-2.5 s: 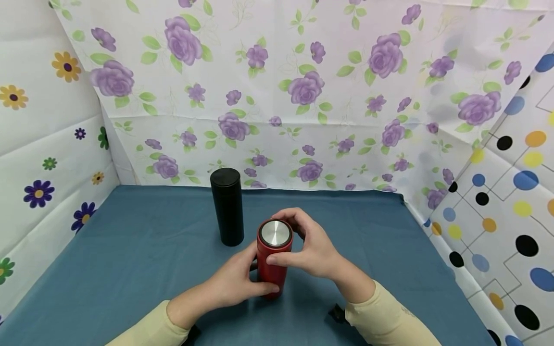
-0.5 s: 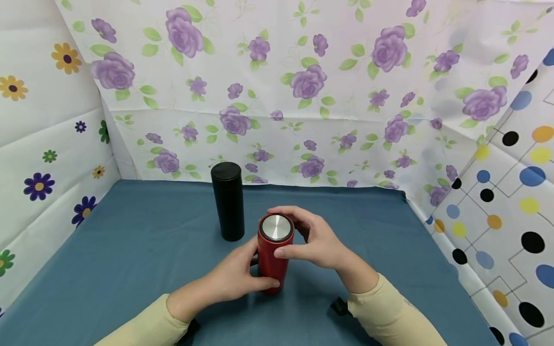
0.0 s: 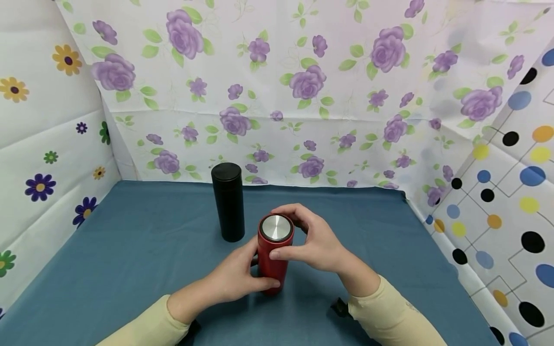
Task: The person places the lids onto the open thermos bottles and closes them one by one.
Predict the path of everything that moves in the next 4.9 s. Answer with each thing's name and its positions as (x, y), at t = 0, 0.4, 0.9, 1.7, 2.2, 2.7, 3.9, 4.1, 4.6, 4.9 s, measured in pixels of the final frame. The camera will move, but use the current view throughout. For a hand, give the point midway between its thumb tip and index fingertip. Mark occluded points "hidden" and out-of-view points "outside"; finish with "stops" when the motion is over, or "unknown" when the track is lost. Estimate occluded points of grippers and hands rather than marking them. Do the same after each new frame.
red thermos lid with silver top: (276, 231) (276, 231) (276, 231) (276, 231) (276, 232) (276, 230) (280, 215) (281, 208) (282, 194) (285, 188)
red thermos bottle: (273, 269) (272, 270) (272, 268) (273, 269) (272, 269) (272, 268) (275, 251) (276, 244) (278, 229) (280, 222)
left hand: (275, 256) (276, 257) (276, 257) (276, 257) (276, 257) (275, 255) (279, 243) (280, 236) (281, 222) (282, 216)
right hand: (270, 231) (270, 231) (270, 226) (270, 229) (269, 230) (269, 229) (274, 213) (274, 206) (277, 192) (279, 186)

